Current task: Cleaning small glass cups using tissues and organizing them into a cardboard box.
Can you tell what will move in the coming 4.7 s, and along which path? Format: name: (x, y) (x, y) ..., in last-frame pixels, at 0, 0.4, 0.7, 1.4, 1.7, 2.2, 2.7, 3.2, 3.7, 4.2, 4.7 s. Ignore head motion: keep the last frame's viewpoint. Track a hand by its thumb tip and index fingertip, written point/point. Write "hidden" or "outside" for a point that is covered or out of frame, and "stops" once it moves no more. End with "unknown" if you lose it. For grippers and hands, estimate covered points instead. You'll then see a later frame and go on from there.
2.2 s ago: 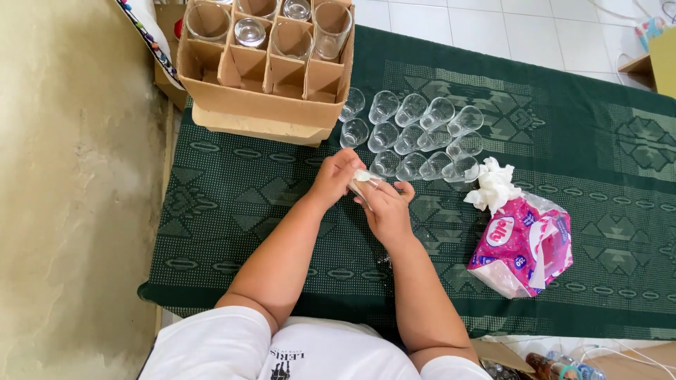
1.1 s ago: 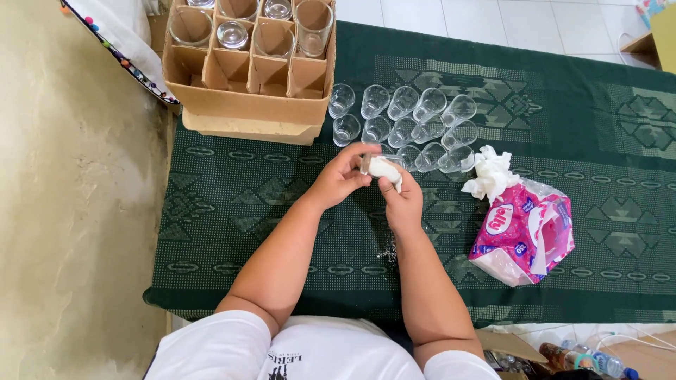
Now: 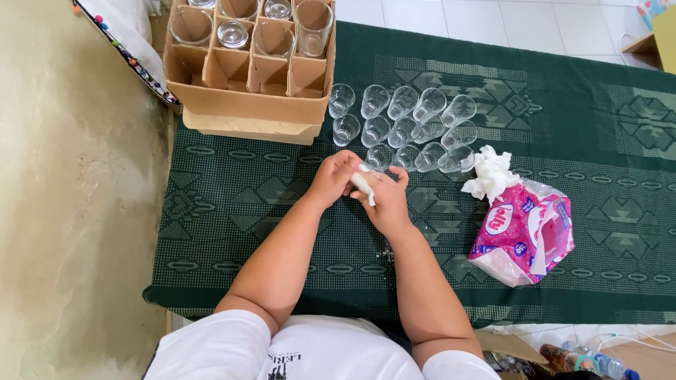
small clear glass cup: (364, 180) (372, 166) (372, 173) (373, 169) (365, 179) (359, 179) (368, 181) (374, 169) (371, 184) (371, 175) (372, 168)
crumpled white tissue: (362, 185) (376, 171) (373, 177) (376, 172) (362, 182) (362, 183) (381, 181) (398, 167) (401, 164) (405, 168) (392, 164)
left hand: (355, 157)/(361, 167) (367, 173)/(374, 145) (359, 159)/(369, 156) (366, 169)/(373, 152) (353, 154)/(362, 163) (351, 157)/(359, 168) (360, 159)/(369, 166) (371, 189)/(363, 160) (393, 195)/(377, 162) (386, 182)/(369, 153) (376, 187)/(373, 158)
right hand: (347, 194)/(356, 175) (367, 180)/(373, 165) (356, 188)/(367, 171) (366, 183)/(373, 166) (348, 193)/(355, 174) (356, 193)/(360, 180) (387, 182)/(384, 175) (407, 179)/(404, 165) (410, 169)/(407, 160) (416, 164)/(414, 168) (394, 191)/(387, 169)

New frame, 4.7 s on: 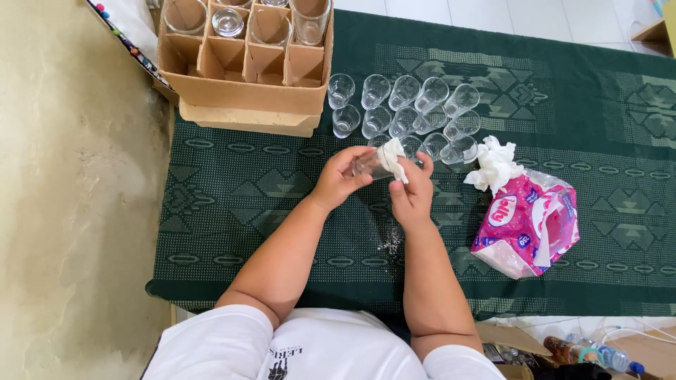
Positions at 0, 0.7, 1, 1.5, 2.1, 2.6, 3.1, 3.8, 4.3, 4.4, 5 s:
small clear glass cup: (373, 161) (384, 174) (389, 175) (378, 171) (381, 193) (344, 151) (344, 147) (350, 147) stops
small clear glass cup: (311, 18) (311, 18) (311, 18) (311, 18) (311, 18) (311, 18) (311, 18) (327, 4) (325, 27) (326, 27) (398, 62)
crumpled white tissue: (393, 157) (388, 177) (398, 177) (388, 176) (420, 182) (361, 185) (361, 180) (387, 63) (341, 24) (343, 22) (442, 91)
left hand: (377, 180)/(373, 152) (389, 191)/(392, 168) (392, 193)/(396, 172) (379, 181)/(378, 156) (378, 210)/(386, 176) (346, 168)/(342, 139) (343, 168)/(333, 130) (319, 9)/outside (311, 21)/(312, 20) (317, 20)/(314, 18) (407, 83)/(390, 30)
right hand: (394, 184)/(388, 163) (399, 165)/(412, 156) (434, 159)/(425, 163) (388, 196)/(387, 165) (427, 179)/(420, 170) (350, 182)/(357, 155) (351, 177)/(358, 151) (368, 60)/(371, 43) (329, 33)/(331, 26) (328, 29)/(333, 20) (414, 89)/(429, 73)

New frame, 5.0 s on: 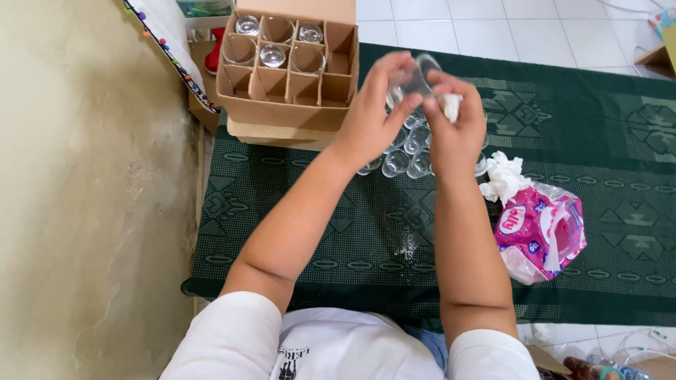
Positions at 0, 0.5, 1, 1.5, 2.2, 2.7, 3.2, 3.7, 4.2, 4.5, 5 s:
small clear glass cup: (413, 81) (403, 157) (396, 173) (409, 180) (415, 172) (416, 172) (424, 163) (413, 141) (416, 136) (410, 145) (411, 159)
crumpled white tissue: (451, 106) (447, 165) (448, 171) (422, 171) (424, 176) (422, 176) (436, 167) (426, 143) (429, 136) (427, 143) (428, 150)
left hand: (421, 98)/(406, 55) (401, 163)/(392, 147) (395, 175)/(396, 151) (411, 193)/(408, 155) (405, 182)/(398, 151) (405, 182)/(409, 153) (434, 181)/(425, 147) (417, 141)/(405, 124) (406, 138)/(408, 116) (436, 169)/(418, 132) (434, 187)/(406, 140)
right hand: (426, 105)/(439, 91) (440, 165)/(462, 153) (439, 177)/(454, 182) (430, 181)/(435, 155) (427, 189)/(439, 164) (428, 182)/(431, 157) (438, 175)/(452, 153) (431, 148)/(439, 125) (437, 146)/(442, 120) (425, 158)/(435, 133) (442, 154)/(424, 145)

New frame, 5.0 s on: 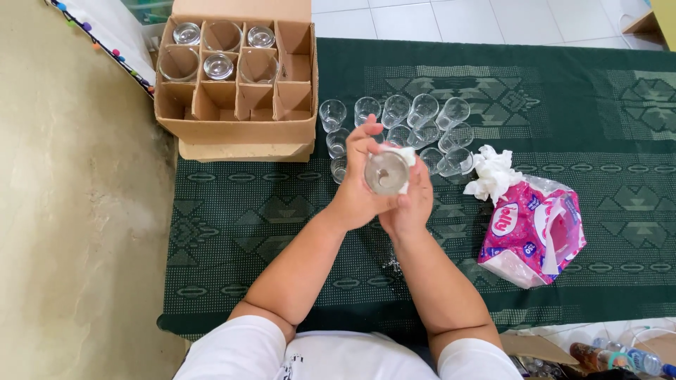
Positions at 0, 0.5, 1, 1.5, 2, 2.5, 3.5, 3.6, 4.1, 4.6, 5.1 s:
small clear glass cup: (387, 173) (396, 187) (379, 170) (373, 162) (372, 175) (362, 178) (366, 167) (387, 159) (369, 173) (381, 170) (384, 158)
crumpled white tissue: (407, 159) (394, 159) (387, 153) (394, 158) (371, 178) (356, 178) (362, 169) (388, 162) (362, 171) (382, 178) (387, 163)
left hand: (412, 205)/(379, 154) (416, 216)/(395, 170) (403, 199)/(371, 154) (398, 197)/(386, 146) (374, 165)/(378, 158) (343, 137)/(366, 159) (352, 151)/(370, 139) (378, 173)/(389, 141) (363, 152)/(359, 158) (382, 190)/(382, 153) (382, 176)/(377, 129)
right hand: (421, 164)/(401, 155) (412, 149)/(402, 173) (398, 152)/(383, 153) (391, 164)/(402, 165) (371, 204)/(359, 166) (356, 201)/(366, 190) (366, 185)/(355, 166) (406, 172)/(389, 157) (356, 192)/(356, 168) (381, 201)/(367, 195) (389, 175)/(378, 157)

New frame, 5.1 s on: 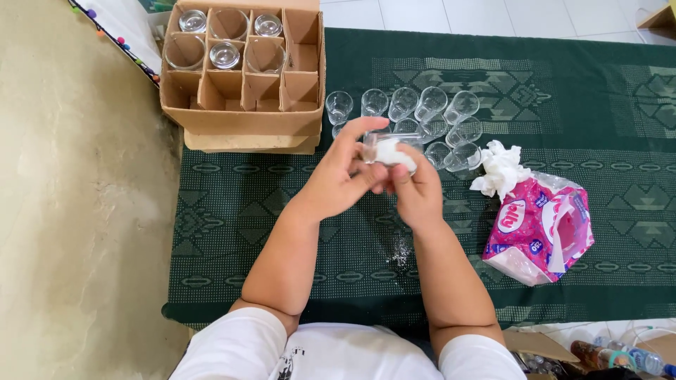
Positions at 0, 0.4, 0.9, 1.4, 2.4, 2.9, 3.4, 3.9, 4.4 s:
small clear glass cup: (391, 149) (383, 169) (390, 164) (385, 163) (360, 190) (375, 183) (368, 138) (402, 148) (371, 176)
crumpled white tissue: (394, 154) (374, 169) (388, 170) (375, 163) (414, 206) (385, 200) (497, 151) (521, 159) (521, 159)
left hand: (389, 167)/(384, 119) (364, 143)/(380, 144) (389, 182)/(395, 146) (386, 171)/(386, 133) (357, 156)/(374, 171) (385, 162)/(388, 170) (361, 132)/(369, 117) (404, 168)/(399, 131) (369, 196)/(361, 160)
right hand: (395, 167)/(385, 149) (356, 193)/(369, 164) (391, 192)/(377, 171) (368, 190)/(372, 157) (422, 223)/(420, 210) (380, 205)/(362, 190) (512, 152)/(502, 139) (441, 156)/(454, 121) (362, 195)/(373, 158)

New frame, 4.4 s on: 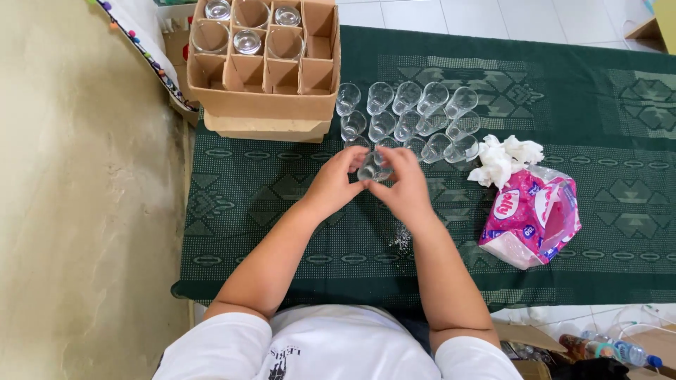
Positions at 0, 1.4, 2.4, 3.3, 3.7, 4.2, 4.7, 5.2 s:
small clear glass cup: (374, 167) (394, 113) (385, 60) (381, 71) stops
small clear glass cup: (285, 44) (285, 44) (285, 44) (288, 52) (290, 61) (360, 88) (411, 180) (403, 181)
left hand: (372, 185)/(365, 150) (373, 134)/(383, 91) (390, 47)/(376, 46) (288, 59)/(288, 56) (283, 65)/(287, 54) (357, 108)/(363, 90) (408, 195)/(398, 160) (400, 196)/(394, 165)
right hand: (365, 184)/(378, 148) (386, 124)/(405, 89) (386, 77)/(387, 62) (298, 62)/(296, 55) (303, 61)/(302, 55) (364, 118)/(369, 108) (414, 194)/(419, 190) (406, 192)/(408, 187)

